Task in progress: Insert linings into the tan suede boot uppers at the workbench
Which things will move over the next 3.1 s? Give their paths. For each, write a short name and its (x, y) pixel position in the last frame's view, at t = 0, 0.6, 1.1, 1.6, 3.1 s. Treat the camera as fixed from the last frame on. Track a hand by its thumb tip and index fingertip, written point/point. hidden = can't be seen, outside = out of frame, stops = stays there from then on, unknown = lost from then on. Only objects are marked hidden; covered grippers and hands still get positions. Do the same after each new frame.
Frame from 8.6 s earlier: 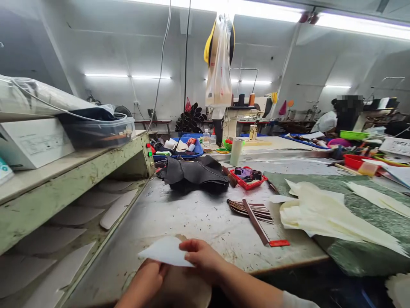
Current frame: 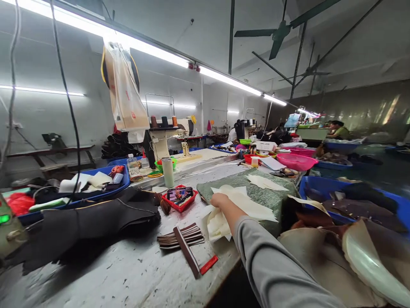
thin white lining piece: hidden (123, 263) outside outside outside
right hand: (208, 201)/(211, 198) (145, 260)/(146, 247) outside outside outside

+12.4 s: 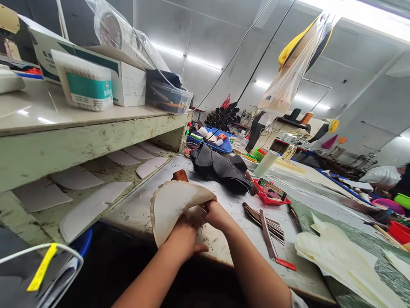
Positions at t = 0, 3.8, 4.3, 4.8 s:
tan suede boot upper: (178, 204) (210, 185) (213, 202) (199, 195)
right hand: (203, 215)/(195, 200) (208, 231)/(219, 191) (224, 219)/(240, 198) (210, 217)/(216, 194)

